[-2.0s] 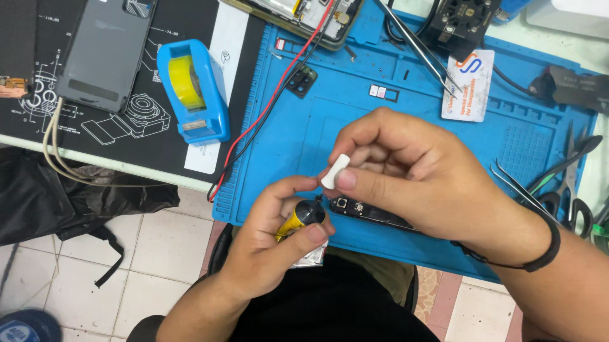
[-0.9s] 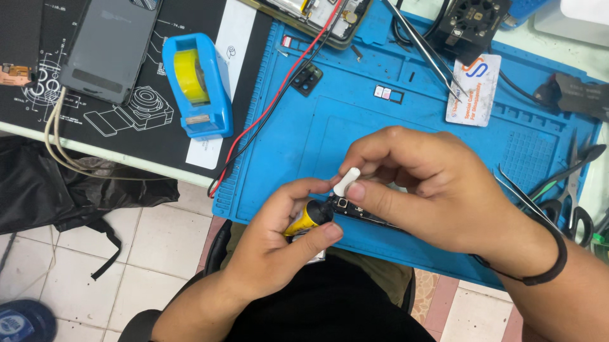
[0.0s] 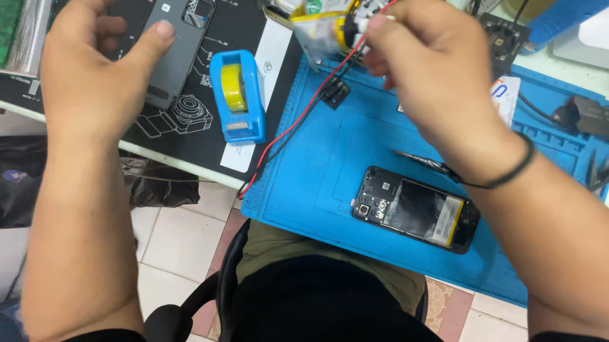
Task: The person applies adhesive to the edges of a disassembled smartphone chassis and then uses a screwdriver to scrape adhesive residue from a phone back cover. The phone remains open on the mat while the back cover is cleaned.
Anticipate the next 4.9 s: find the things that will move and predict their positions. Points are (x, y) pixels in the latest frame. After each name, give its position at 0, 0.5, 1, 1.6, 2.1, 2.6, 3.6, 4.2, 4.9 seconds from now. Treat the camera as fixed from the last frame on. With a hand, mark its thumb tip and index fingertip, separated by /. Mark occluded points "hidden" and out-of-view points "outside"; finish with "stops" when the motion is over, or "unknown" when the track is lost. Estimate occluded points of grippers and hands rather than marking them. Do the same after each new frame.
yellow glue tube: (325, 31) (255, 31) stops
white glue tube cap: (366, 25) (293, 65) stops
gray phone back cover: (173, 48) (157, 35) (199, 101) (359, 137) (395, 124) (426, 100) (420, 106) (409, 105) (379, 112)
blue-handled rotary screwdriver tool: (557, 21) (557, 21) outside outside outside (443, 288) (446, 287) (418, 294) (441, 285)
left hand: (170, 47)/outside (162, 74)/(114, 37) (159, 123)/(196, 108) (321, 156)/(369, 151) (332, 121)/(394, 133) (334, 106)/(443, 118) (324, 118)/(444, 146) (327, 123)/(442, 150) (372, 162)/(412, 144)
right hand: (381, 28)/(372, 40) (328, 82)/(335, 60) (528, 190)/(527, 173) outside (593, 164)/(590, 134) (422, 304)/(421, 266) (419, 298)/(428, 255) (396, 312)/(402, 263) (416, 301)/(426, 258)

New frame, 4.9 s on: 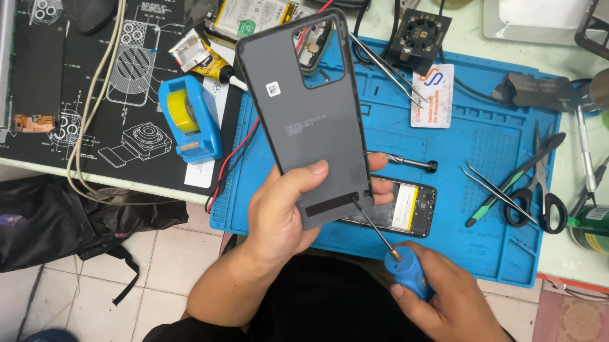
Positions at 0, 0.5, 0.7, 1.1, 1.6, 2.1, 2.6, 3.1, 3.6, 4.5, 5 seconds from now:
gray phone back cover: (304, 120) (301, 136) (290, 132) (299, 137) (267, 133) (250, 131) (265, 148) (253, 147) (248, 158) (279, 164) (286, 175)
blue-handled rotary screwdriver tool: (407, 273) (421, 266) (421, 274) (424, 271) (437, 276) (358, 289) (348, 294) (351, 298) (347, 300) (337, 288) (335, 282)
left hand: (315, 165)/(356, 142) (307, 177)/(342, 148) (302, 174)/(337, 146) (303, 179)/(336, 153) (240, 160)/(326, 164) (225, 167)/(321, 132) (255, 198)/(337, 126) (249, 209)/(318, 121) (250, 228)/(316, 127) (240, 222)/(330, 137) (256, 230)/(325, 139)
right hand: (397, 291)/(403, 248) (408, 283)/(416, 235) (408, 293)/(414, 246) (411, 292)/(415, 243) (425, 298)/(424, 237) (349, 310)/(343, 264) (338, 316)/(333, 268) (342, 319)/(340, 274) (338, 323)/(334, 281) (329, 309)/(324, 257) (326, 302)/(323, 255)

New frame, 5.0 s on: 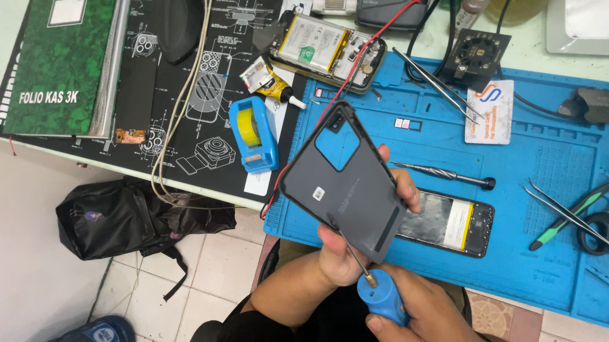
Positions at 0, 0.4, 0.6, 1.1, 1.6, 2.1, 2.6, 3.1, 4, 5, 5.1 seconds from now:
gray phone back cover: (344, 185) (358, 194) (361, 204) (410, 216) (327, 210) (338, 217) (364, 154) (374, 163) (409, 194) (421, 192) (419, 187)
blue-handled rotary screwdriver tool: (383, 297) (379, 303) (369, 303) (333, 319) (406, 295) (423, 269) (477, 257) (437, 275) (445, 278) (441, 284) (441, 284)
left hand: (317, 234)/(381, 153) (344, 249)/(389, 160) (360, 262)/(390, 161) (368, 216)/(384, 211) (297, 181)/(332, 192) (244, 185)/(339, 200) (303, 183)/(321, 129) (314, 198)/(321, 169) (331, 192)/(359, 194) (340, 214)/(359, 195) (339, 210)/(357, 201)
right hand: (373, 317)/(370, 269) (369, 326)/(370, 269) (363, 303)/(363, 264) (343, 333)/(330, 302) (386, 322)/(396, 267) (403, 279)/(402, 243) (456, 281)/(452, 215) (425, 296)/(422, 237) (438, 301)/(427, 242) (435, 305)/(424, 247) (434, 306)/(425, 250)

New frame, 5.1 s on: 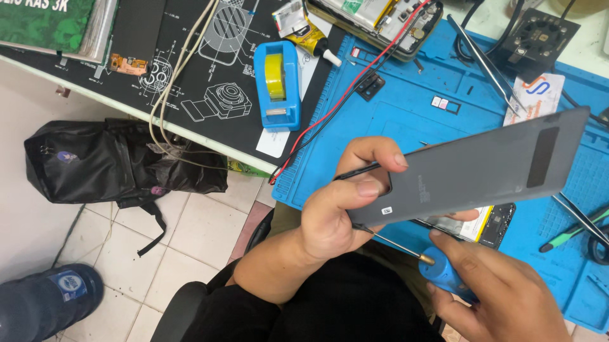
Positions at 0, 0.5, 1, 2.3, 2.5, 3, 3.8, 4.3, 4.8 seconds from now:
gray phone back cover: (466, 171) (455, 155) (438, 134) (415, 116) (412, 115) (411, 115) (390, 109) (335, 153) (347, 140)
blue-handled rotary screwdriver tool: (445, 273) (433, 277) (416, 282) (397, 285) (397, 286) (399, 289) (407, 297) (437, 289) (430, 299)
left hand: (368, 184)/(389, 177) (364, 183)/(380, 163) (347, 172)/(365, 161) (320, 175)/(346, 159) (315, 179)/(335, 163) (318, 182)/(336, 161) (313, 163)/(315, 135) (314, 173)/(309, 149) (355, 265)/(360, 226)
right hand: (434, 293)/(435, 238) (418, 292)/(422, 242) (401, 298)/(405, 245) (383, 301)/(390, 246) (383, 300)/(391, 244) (385, 301)/(396, 245) (391, 311)/(396, 256) (423, 310)/(430, 258) (419, 319)/(409, 265)

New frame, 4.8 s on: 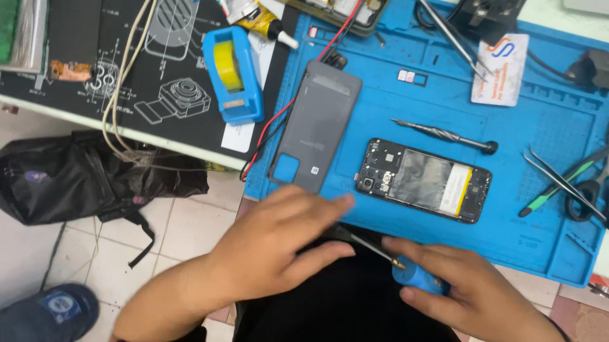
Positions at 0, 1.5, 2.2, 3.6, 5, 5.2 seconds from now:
gray phone back cover: (316, 128) (316, 128) (316, 128) (387, 126) (358, 72) (349, 75)
blue-handled rotary screwdriver tool: (419, 276) (464, 287) (439, 300) (423, 215) (378, 256) (374, 257)
left hand: (335, 253)/(335, 213) (153, 147)/(144, 147) (201, 232)/(198, 227) (337, 157)/(371, 146) (299, 148)/(328, 153) (295, 140)/(322, 154)
right hand: (409, 297)/(395, 245) (452, 282)/(458, 283) (444, 296)/(420, 278) (408, 224)/(411, 152) (372, 274)/(370, 214) (368, 274)/(367, 215)

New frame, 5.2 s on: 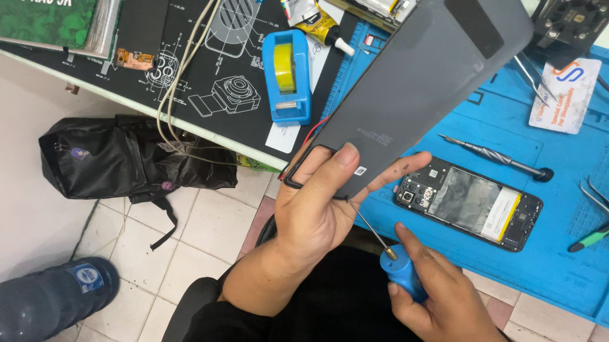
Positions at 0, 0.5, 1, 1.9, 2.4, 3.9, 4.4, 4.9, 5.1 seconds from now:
gray phone back cover: (409, 89) (406, 91) (408, 92) (381, 96) (380, 97) (468, 162) (337, 95) (327, 99) (330, 99)
blue-handled rotary screwdriver tool: (402, 273) (397, 272) (392, 280) (387, 275) (380, 277) (445, 263) (461, 277) (414, 277) (410, 276)
left hand: (347, 150)/(374, 166) (340, 147)/(381, 132) (343, 148)/(383, 137) (336, 159)/(377, 140) (328, 156)/(365, 139) (352, 224)/(418, 172) (334, 139)/(401, 136) (289, 137)/(398, 148) (293, 136)/(405, 152)
right hand: (394, 289)/(399, 229) (387, 289)/(395, 231) (384, 296)/(389, 239) (378, 289)/(391, 232) (371, 293)/(383, 235) (411, 278)/(408, 225) (440, 302)/(439, 215) (403, 297)/(404, 236) (399, 297)/(398, 234)

